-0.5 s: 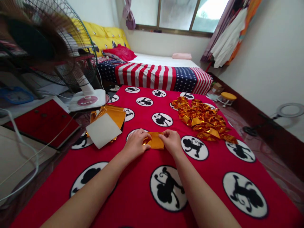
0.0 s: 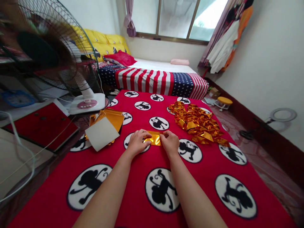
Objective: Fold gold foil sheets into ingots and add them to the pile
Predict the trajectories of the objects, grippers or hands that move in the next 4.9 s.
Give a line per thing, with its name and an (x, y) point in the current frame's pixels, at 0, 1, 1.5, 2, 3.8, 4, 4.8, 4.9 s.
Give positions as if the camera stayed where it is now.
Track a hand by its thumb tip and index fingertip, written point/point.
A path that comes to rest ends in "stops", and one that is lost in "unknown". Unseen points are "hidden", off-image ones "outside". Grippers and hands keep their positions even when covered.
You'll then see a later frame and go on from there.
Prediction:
gold foil sheet with white backing: (153, 139) (154, 139) (156, 139) (157, 138) (160, 137) (158, 139) (152, 135) (157, 138)
left hand: (150, 142)/(151, 138) (150, 139)/(154, 136) (153, 141)/(156, 135) (148, 136)/(153, 136) unknown
right hand: (162, 135)/(162, 136) (163, 135)/(162, 136) (168, 133)/(167, 133) (140, 129)/(149, 118) (139, 141)/(148, 128) (136, 138)/(146, 128) (158, 146)/(159, 135) (158, 145)/(160, 134)

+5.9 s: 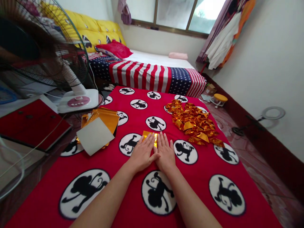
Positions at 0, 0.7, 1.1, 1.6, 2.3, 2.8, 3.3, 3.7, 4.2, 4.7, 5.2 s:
gold foil sheet with white backing: (154, 139) (152, 139) (151, 139) (150, 139) (151, 139) (152, 138) (150, 141) (150, 142) (150, 143) stops

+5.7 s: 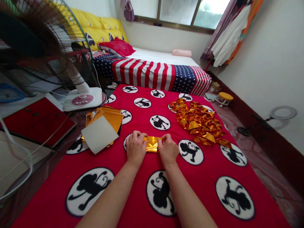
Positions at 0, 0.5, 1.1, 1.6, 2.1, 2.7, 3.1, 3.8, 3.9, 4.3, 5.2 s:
gold foil sheet with white backing: (152, 144) (152, 144) (153, 145) (153, 143) (153, 144) (152, 144) (151, 145) (151, 149) (151, 152) (152, 154) (157, 129)
left hand: (146, 140)/(146, 137) (150, 146)/(150, 141) (146, 149)/(150, 141) (151, 148)/(150, 140) (149, 149)/(150, 140) (148, 149)/(150, 141) (139, 146)/(148, 143) (145, 153)/(148, 149) (145, 155)/(148, 155) (144, 164)/(148, 158) (147, 127)/(152, 126)
right hand: (161, 139)/(162, 140) (158, 140)/(159, 140) (153, 149)/(158, 139) (157, 149)/(158, 140) (157, 150)/(158, 139) (158, 151)/(158, 140) (167, 150)/(162, 140) (160, 156)/(159, 155) (159, 158)/(157, 156) (158, 162)/(156, 159) (170, 133)/(165, 129)

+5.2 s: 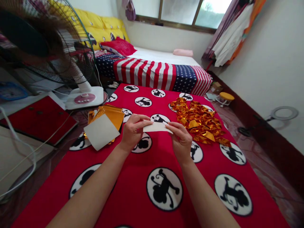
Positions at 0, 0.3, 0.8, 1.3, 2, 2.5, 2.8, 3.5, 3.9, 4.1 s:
gold foil sheet with white backing: (157, 127) (153, 141) (152, 137) stops
left hand: (147, 125)/(153, 124) (144, 144)/(150, 146) (147, 144)/(145, 147) (145, 144)/(142, 146) (145, 144)/(142, 147) (145, 146)/(141, 148) (143, 142)/(141, 147) stops
right hand: (170, 131)/(165, 127) (165, 146)/(158, 146) (162, 144)/(161, 148) (162, 142)/(163, 145) (160, 145)/(163, 149) (162, 144)/(163, 148) (162, 144)/(164, 148) stops

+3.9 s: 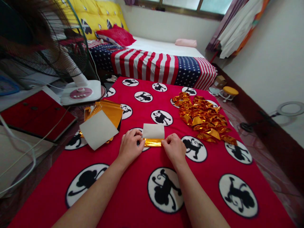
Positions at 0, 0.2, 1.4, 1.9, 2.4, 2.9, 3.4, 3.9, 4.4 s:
left hand: (144, 140)/(142, 144) (144, 140)/(142, 144) (143, 140)/(141, 144) (143, 140)/(143, 140) (148, 141)/(148, 141) (147, 143)/(147, 140) (150, 143)/(147, 141) (146, 143)/(147, 140) (145, 143)/(147, 140)
right hand: (165, 140)/(166, 145) (165, 140)/(166, 145) (164, 140)/(165, 145) (164, 140)/(165, 144) (162, 142)/(160, 142) (161, 144)/(161, 142) (158, 143)/(161, 142) (162, 142)/(161, 142) (138, 158)/(150, 139)

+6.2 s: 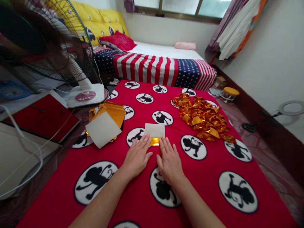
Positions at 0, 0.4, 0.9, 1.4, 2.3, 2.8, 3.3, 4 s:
gold foil sheet with white backing: (154, 134) (154, 133) (154, 134) (153, 135) (153, 146) (155, 141) stops
left hand: (151, 152)/(153, 139) (173, 159)/(166, 139) (145, 142)/(142, 131) (145, 145)/(144, 133) (146, 139)/(146, 140) (152, 138)/(153, 130) (151, 140)/(152, 132) (152, 137)/(152, 135)
right hand: (158, 155)/(158, 140) (158, 155)/(158, 140) (160, 153)/(160, 139) (165, 147)/(163, 135) (168, 140)/(170, 133) (162, 133)/(162, 130) (157, 139)/(158, 133) (159, 136)/(159, 135)

